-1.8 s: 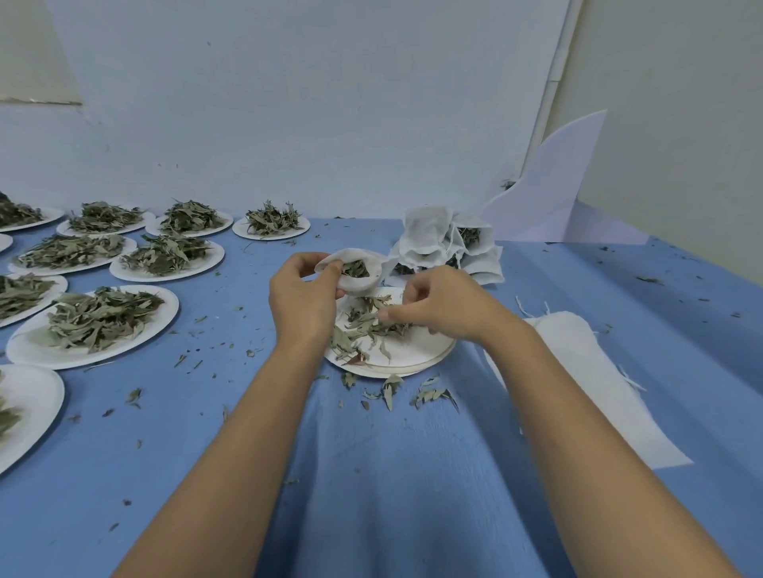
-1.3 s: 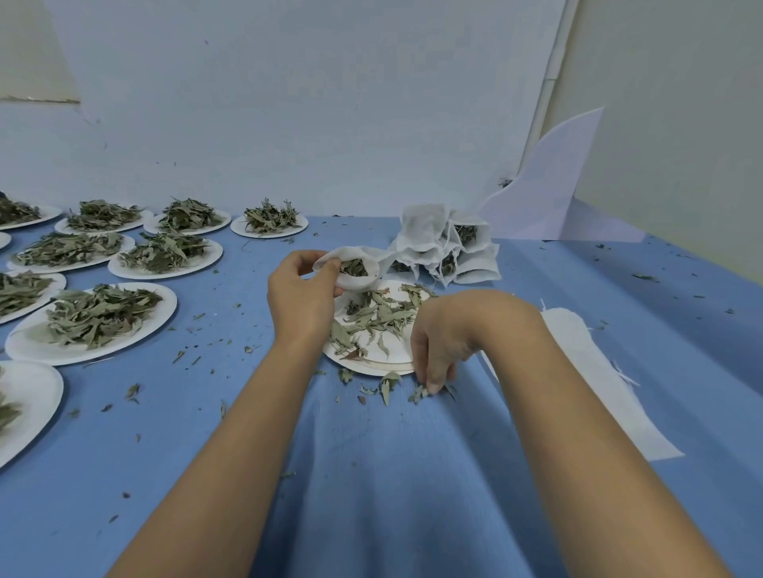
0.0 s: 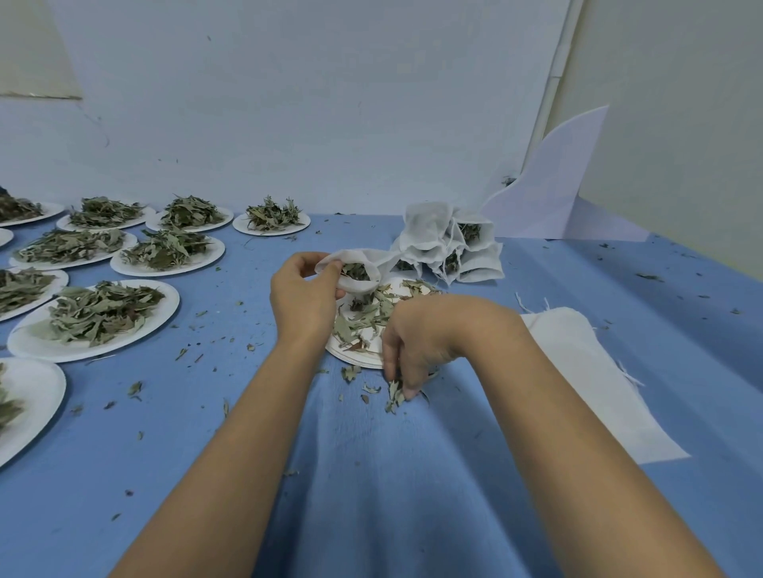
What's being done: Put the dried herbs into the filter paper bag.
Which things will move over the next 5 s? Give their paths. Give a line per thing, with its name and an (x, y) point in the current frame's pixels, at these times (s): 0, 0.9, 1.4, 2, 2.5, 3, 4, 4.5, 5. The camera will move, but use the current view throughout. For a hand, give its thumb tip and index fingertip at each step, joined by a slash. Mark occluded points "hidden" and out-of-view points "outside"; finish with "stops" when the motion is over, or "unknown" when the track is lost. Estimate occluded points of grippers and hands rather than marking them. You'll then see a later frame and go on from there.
white filter paper bag: (358, 268) (350, 261) (351, 264) (347, 258) (337, 249) (348, 253) (316, 247) (310, 250) (324, 246)
left hand: (332, 258)/(331, 257) (320, 251)/(320, 250) (323, 252)/(322, 251) (319, 246)/(319, 247) (309, 252)/(312, 252) (319, 258)/(324, 260) (283, 253)/(287, 255) (276, 258)/(280, 260) (294, 243)/(299, 243)
right hand: (407, 396)/(388, 380) (362, 313)/(353, 306) (376, 394)/(337, 379) (357, 352)/(348, 351) (413, 278)/(414, 258) (414, 265)/(406, 275) (343, 346)/(353, 268) (359, 312)/(359, 307) (337, 319)/(347, 268)

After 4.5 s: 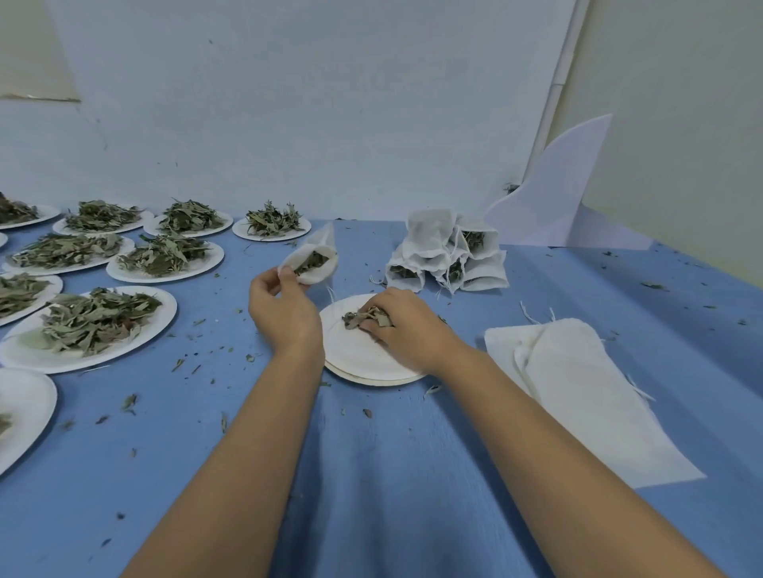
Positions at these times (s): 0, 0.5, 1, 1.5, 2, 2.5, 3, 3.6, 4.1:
white filter paper bag: (312, 257) (327, 254) (362, 266) (353, 264) (345, 261) (340, 256) (351, 255) (370, 262) (363, 258)
bunch of dried herbs: (368, 317) (367, 318) (381, 334) (377, 329) (364, 329) (358, 329) (376, 281) (401, 296) (420, 304)
left hand: (277, 266)/(281, 268) (295, 251)/(301, 251) (327, 275)/(334, 275) (318, 273)/(325, 274) (311, 274)/(317, 273) (307, 269)/(319, 267) (330, 265)/(332, 259) (383, 271)/(389, 265) (415, 314)/(420, 284)
right hand: (362, 322)/(361, 316) (340, 330)/(350, 276) (377, 285)/(375, 288) (356, 338)/(356, 298) (362, 330)/(348, 314) (381, 330)/(355, 321) (376, 296)/(377, 276) (405, 301)/(399, 283) (407, 302)/(400, 299)

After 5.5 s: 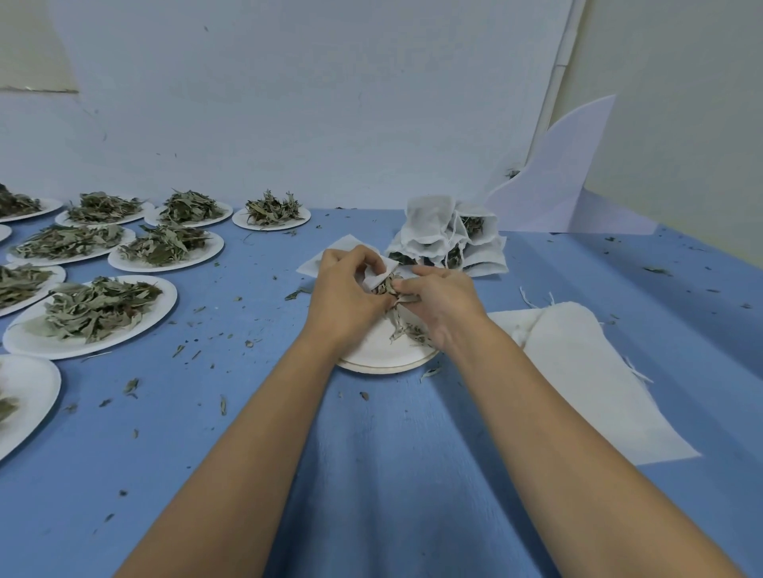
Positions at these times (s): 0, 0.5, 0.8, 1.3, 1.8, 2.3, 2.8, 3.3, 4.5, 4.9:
white filter paper bag: (352, 254) (361, 256) (358, 250) (366, 261) (373, 257) (372, 257) (369, 261) (369, 257) (366, 262) (382, 269)
bunch of dried herbs: (392, 291) (381, 284) (389, 292) (381, 287) (382, 294) (377, 284) (375, 289) (375, 285) (366, 281) (381, 277)
left hand: (391, 296)/(385, 271) (389, 288)/(378, 260) (396, 271)/(393, 260) (388, 286)/(374, 260) (385, 278)/(371, 267) (377, 272)/(361, 262) (375, 275)/(360, 267) (373, 272)/(360, 264) (352, 258)/(349, 256) (382, 293)/(376, 266)
right hand: (387, 287)/(403, 269) (381, 276)/(385, 268) (390, 274)/(398, 266) (387, 277)/(381, 267) (387, 272)/(390, 262) (390, 265)/(383, 262) (384, 273)/(368, 263) (388, 271)/(377, 258) (387, 274)/(374, 277) (410, 275)/(395, 278)

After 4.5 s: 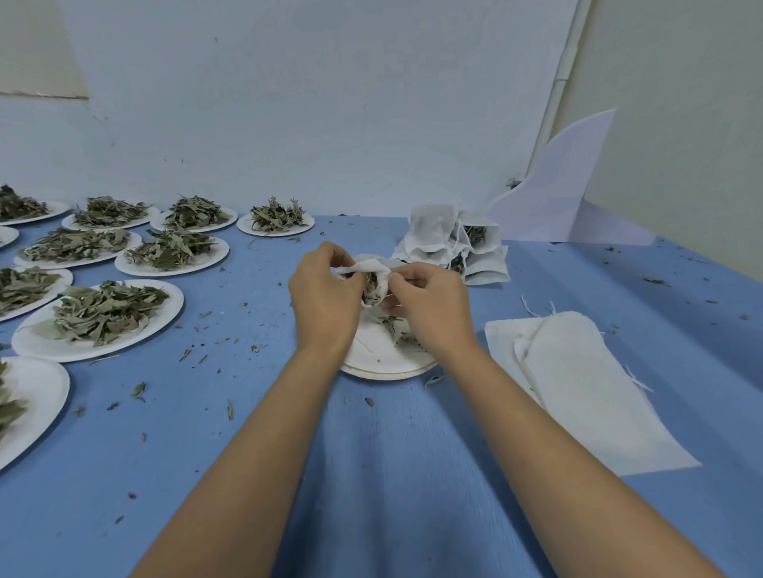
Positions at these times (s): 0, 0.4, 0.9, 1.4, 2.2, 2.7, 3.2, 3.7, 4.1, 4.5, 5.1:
white filter paper bag: (372, 269) (387, 277) (374, 276) (365, 276) (384, 273) (378, 267) (362, 263) (329, 250) (331, 272) stops
bunch of dried herbs: (372, 288) (386, 285) (376, 282) hidden hidden (376, 274) (361, 262) (330, 253) (333, 273) stops
left hand: (358, 266)/(356, 264) (387, 300)/(381, 274) (372, 286)/(354, 279) (339, 285)/(342, 282) (370, 277)/(362, 270) (375, 273)/(365, 261) (340, 251)/(332, 254) (317, 235)/(303, 239) (322, 256)/(313, 260) (321, 258)/(311, 263) (328, 259)/(316, 259)
right hand: (392, 282)/(380, 284) (415, 283)/(399, 286) (394, 278)/(383, 281) (362, 290)/(371, 298) (402, 284)/(407, 273) (392, 275)/(391, 268) (414, 290)/(423, 298) (396, 330)/(389, 321) (381, 294)/(383, 274) (368, 334)/(358, 313) (384, 303)/(368, 301)

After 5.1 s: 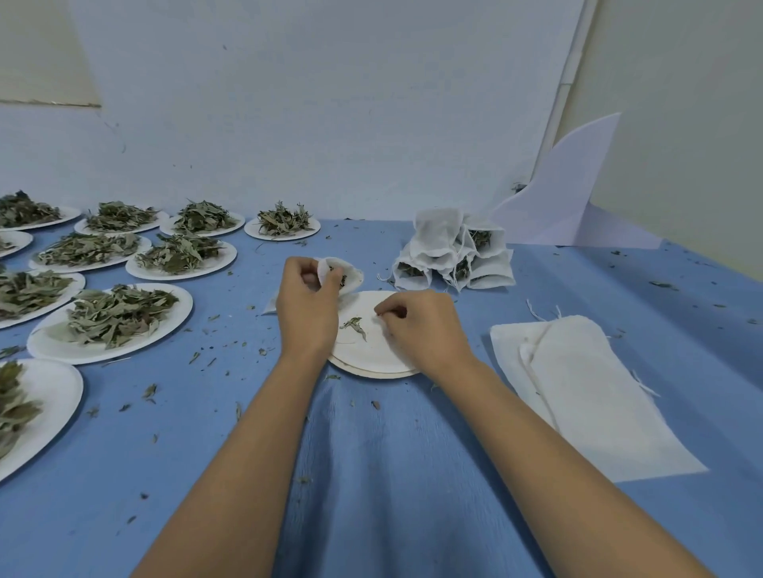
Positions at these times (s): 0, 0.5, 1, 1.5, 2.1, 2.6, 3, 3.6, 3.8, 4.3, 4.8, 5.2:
white filter paper bag: (340, 277) (349, 262) (355, 250) (395, 275) (339, 271) (325, 274) (330, 276) (335, 276) (335, 277) (338, 277) stops
bunch of dried herbs: (342, 280) hidden hidden hidden (339, 261) (324, 267) (330, 270) (335, 274) (335, 274) (338, 275) (343, 278) (345, 280)
left hand: (334, 263)/(323, 263) (398, 288)/(401, 281) (385, 287)/(386, 275) (382, 293)/(391, 283) (309, 254)/(309, 246) (287, 244)/(289, 260) (295, 249)/(297, 264) (300, 260)/(305, 269) (299, 263)/(304, 271) (304, 265)/(310, 273) (310, 266)/(315, 275) (313, 269)/(321, 278)
right hand: (390, 307)/(374, 305) (400, 281)/(406, 269) (387, 275)/(381, 263) (386, 276)/(377, 279) (390, 329)/(387, 320) (404, 303)/(393, 299) (371, 306)/(367, 316) (379, 316)/(378, 329) (395, 296)/(391, 286) (377, 323)/(383, 331) (382, 323)/(372, 323) (358, 328)/(374, 343)

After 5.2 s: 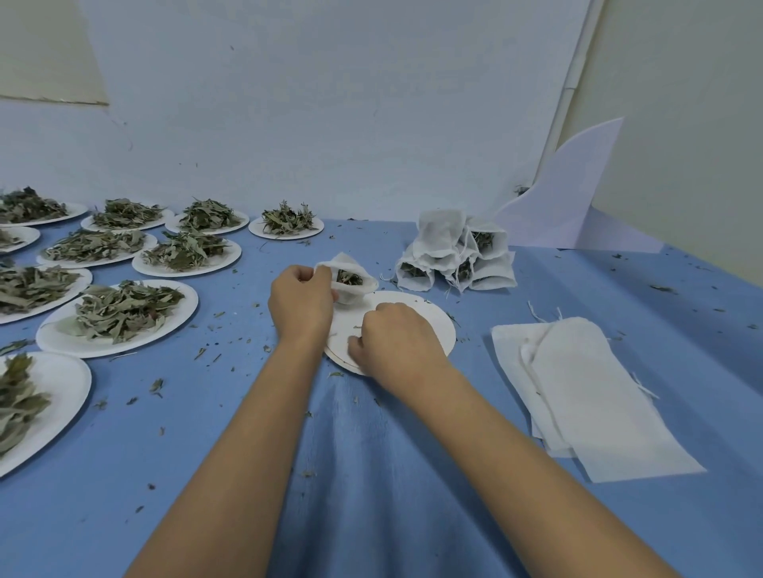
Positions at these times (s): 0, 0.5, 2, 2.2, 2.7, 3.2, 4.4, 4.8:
white filter paper bag: (348, 277) (352, 276) (373, 266) (370, 263) (368, 269) (372, 276) (385, 273) (374, 208)
bunch of dried herbs: (349, 279) (353, 280) hidden hidden (374, 282) hidden (387, 282) (370, 223)
left hand: (318, 268)/(326, 277) (324, 268)/(330, 277) (396, 280)/(384, 283) (377, 276)/(360, 266) (367, 281)/(360, 272) (368, 278)/(366, 275) (365, 273)/(369, 252) (356, 235)/(358, 208)
right hand: (362, 327)/(377, 341) (388, 323)/(375, 323) (398, 285)/(388, 283) (394, 281)/(377, 278) (381, 275)/(378, 283) (373, 281)/(375, 276) (413, 281)/(395, 255) (397, 220)/(379, 215)

